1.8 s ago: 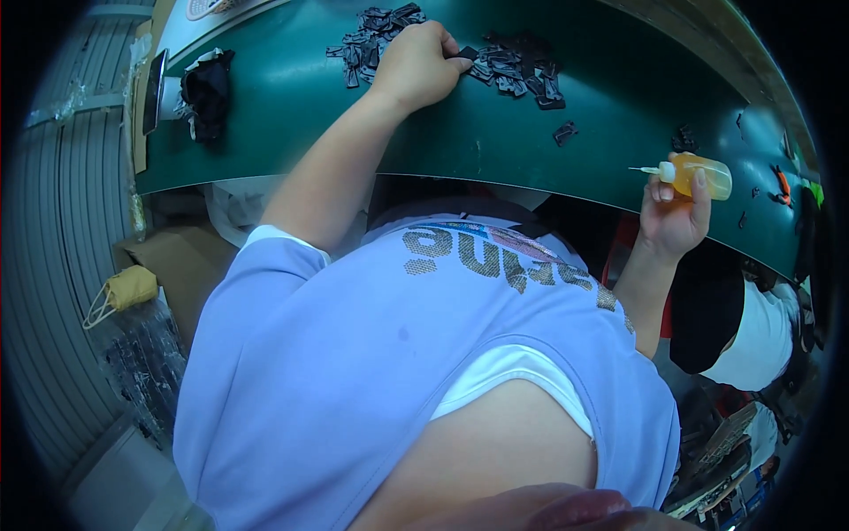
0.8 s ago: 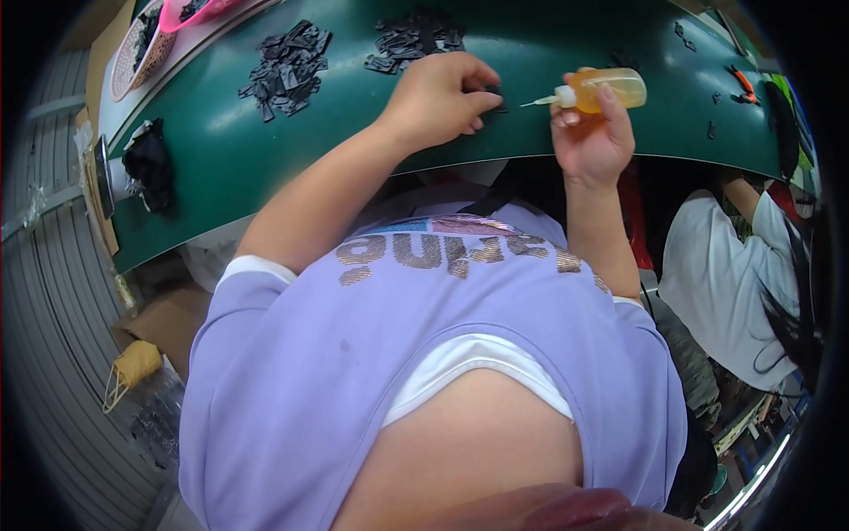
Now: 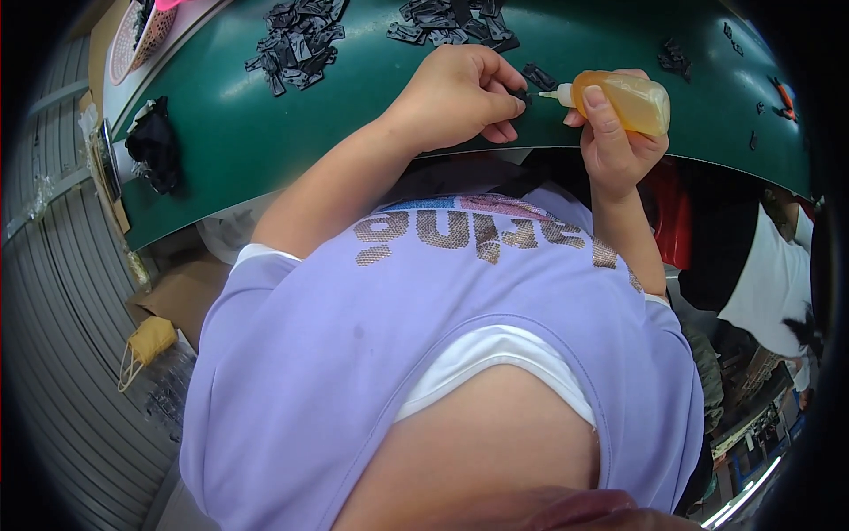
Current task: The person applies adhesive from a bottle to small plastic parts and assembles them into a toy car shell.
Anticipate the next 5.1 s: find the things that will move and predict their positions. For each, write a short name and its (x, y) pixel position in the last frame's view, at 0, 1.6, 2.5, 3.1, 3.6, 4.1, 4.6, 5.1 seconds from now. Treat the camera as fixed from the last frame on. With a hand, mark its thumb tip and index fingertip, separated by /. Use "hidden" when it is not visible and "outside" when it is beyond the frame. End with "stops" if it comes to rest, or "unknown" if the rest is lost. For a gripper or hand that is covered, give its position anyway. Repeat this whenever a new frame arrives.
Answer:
squeeze bottle of amber glue: (618, 101) (605, 105) (649, 90) (617, 97) (610, 97) (612, 104) (605, 105) (644, 89)
small black plastic part: hidden (520, 98) (539, 108) stops
right hand: (589, 94)/(603, 84) (579, 99)/(588, 86) (645, 91)/(642, 72) (594, 94)/(602, 77) (581, 92)/(592, 79) (593, 102)/(597, 88) (577, 106)/(587, 87) (632, 86)/(624, 73)

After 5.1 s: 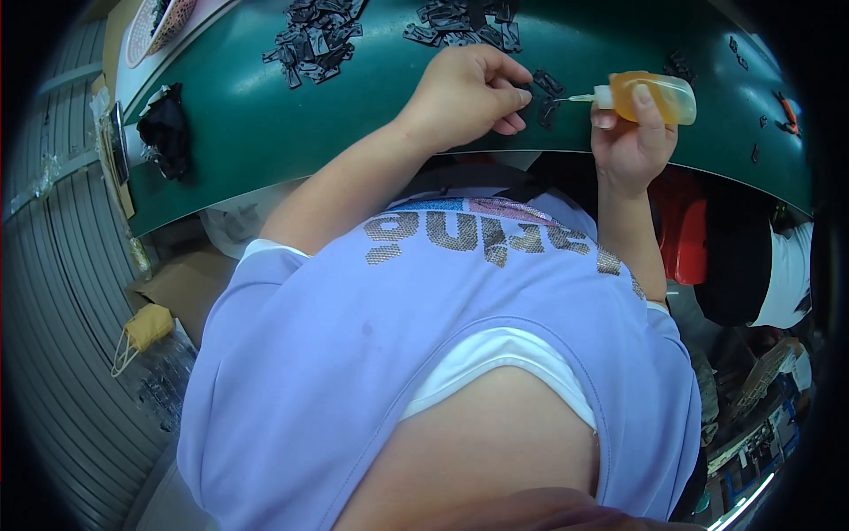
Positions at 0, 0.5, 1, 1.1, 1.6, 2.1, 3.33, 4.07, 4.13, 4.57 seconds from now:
squeeze bottle of amber glue: (649, 98) (652, 95) (648, 97) (645, 98) (623, 103) (618, 102) (605, 108) (653, 93) (655, 95) (628, 106)
small black plastic part: hidden (525, 29) (524, 96) (529, 92) (525, 97) (526, 98) (527, 97) hidden hidden hidden
small black plastic part: hidden hidden hidden hidden hidden hidden hidden (508, 48) (514, 49) (523, 107)
left hand: (528, 100)/(526, 87) (519, 31)/(498, 27) (525, 115)/(507, 103) (530, 109)/(516, 98) (527, 105)/(526, 89) (525, 105)/(528, 93) (525, 98)/(527, 87) (494, 42)/(482, 33) (505, 45)/(493, 35) (524, 114)/(522, 102)
right hand: (637, 95)/(631, 82) (646, 93)/(643, 81) (639, 95)/(638, 80) (637, 97)/(636, 80) (606, 97)/(609, 82) (596, 97)/(601, 81) (581, 106)/(588, 90) (652, 89)/(642, 76) (652, 90)/(643, 79) (613, 102)/(617, 88)

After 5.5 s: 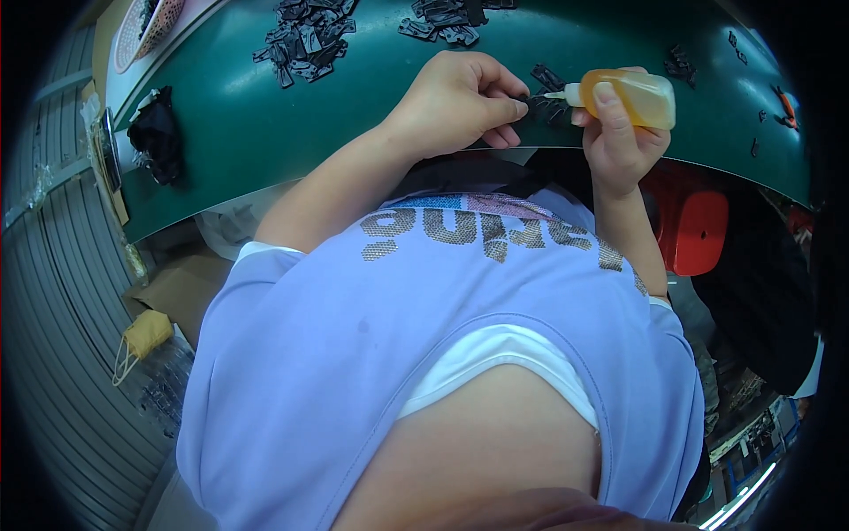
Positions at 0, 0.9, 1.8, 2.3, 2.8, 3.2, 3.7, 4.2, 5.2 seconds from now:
squeeze bottle of amber glue: (626, 98) hidden (646, 86) (635, 79) (624, 72) (619, 66) (618, 69) (642, 84) (613, 92)
small black plastic part: hidden hidden (453, 62) (453, 53) (454, 44) (451, 61) (451, 68) (518, 88) (520, 100)

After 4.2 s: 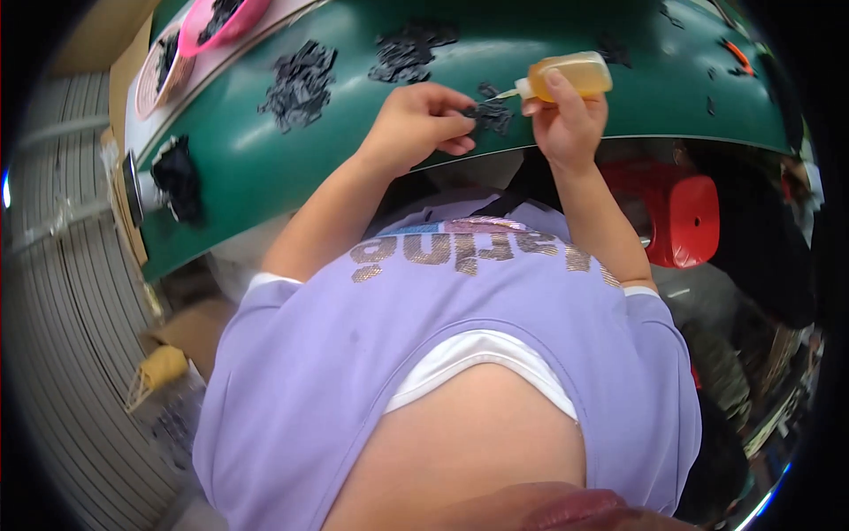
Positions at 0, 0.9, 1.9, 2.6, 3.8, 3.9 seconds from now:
squeeze bottle of amber glue: (568, 77) (544, 92) (541, 103) (586, 79) (561, 88) (560, 87)
left hand: (467, 118)/(463, 104) (476, 127)/(472, 117) (475, 121)/(470, 112) (470, 36)/(445, 30) (471, 108)/(471, 95) (472, 109)/(472, 97)
right hand: (552, 76)/(548, 68) (525, 94)/(525, 81) (518, 112)/(524, 88) (580, 76)/(575, 68) (546, 87)/(543, 76) (543, 88)/(541, 77)

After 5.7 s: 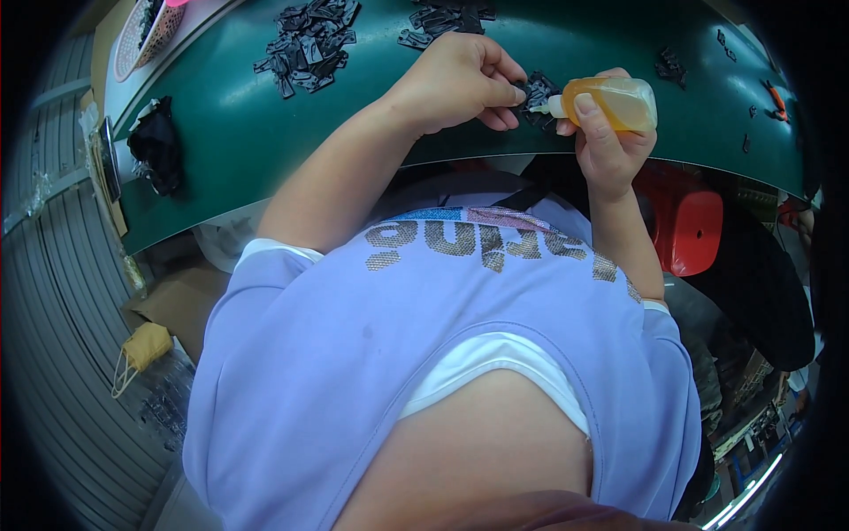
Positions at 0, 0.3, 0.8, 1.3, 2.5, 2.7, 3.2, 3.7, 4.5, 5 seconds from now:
squeeze bottle of amber glue: (608, 104) (632, 93) (643, 95) (642, 94) (617, 100) (629, 98) (612, 106) (609, 107) (641, 97) (640, 97)
small black plastic part: hidden hidden hidden (496, 42) (521, 94) (523, 93) (521, 89) (521, 79) (520, 64) (520, 64)
small black plastic part: hidden hidden hidden hidden hidden hidden hidden hidden (442, 17) (491, 48)
left hand: (521, 94)/(517, 82) (520, 88)/(519, 77) (481, 22)/(461, 1) (496, 41)/(485, 34) (520, 102)/(519, 86) (520, 102)/(517, 86) (522, 93)/(517, 82) unknown
right hand: (583, 102)/(595, 81) (616, 88)/(616, 76) (635, 88)/(633, 78) (635, 88)/(633, 77) (597, 94)/(597, 78) (606, 90)/(604, 77) (592, 105)/(596, 87) (585, 104)/(593, 86) (632, 91)/(632, 81) (627, 91)/(625, 81)

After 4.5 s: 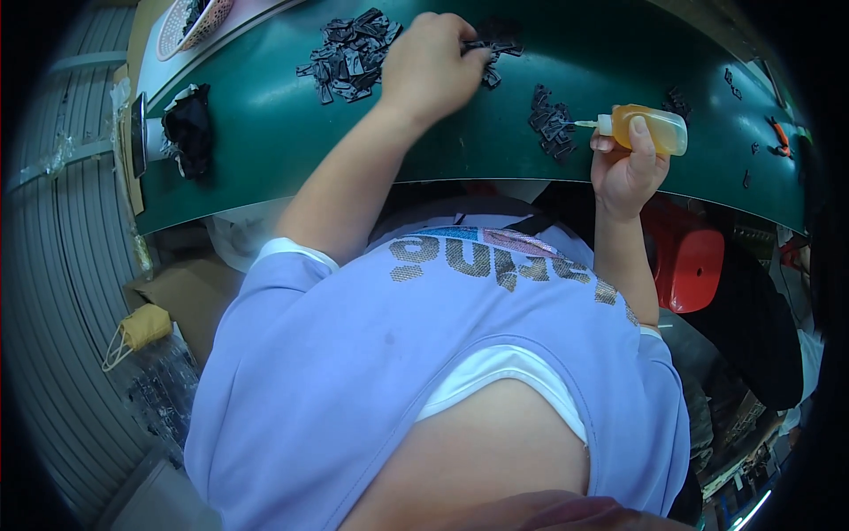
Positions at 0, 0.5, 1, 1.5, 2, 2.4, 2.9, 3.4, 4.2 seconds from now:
squeeze bottle of amber glue: (646, 130) (645, 130) (619, 134) (615, 134) (613, 139) (608, 141) (653, 126) (653, 123) (627, 123)
small black plastic part: (474, 46) (515, 79) (530, 135) (531, 134) (532, 133) (533, 135) (535, 124) hidden hidden
left hand: (484, 56)/(467, 39) (512, 83)/(506, 68) (530, 141)/(531, 131) unknown
right hand: (638, 124)/(638, 116) (633, 124)/(632, 115) (599, 133)/(604, 118) (597, 131)/(601, 117) (594, 138)/(599, 123) (584, 142)/(592, 123) (644, 123)/(637, 114) (655, 119)/(637, 106) (607, 115)/(606, 109)

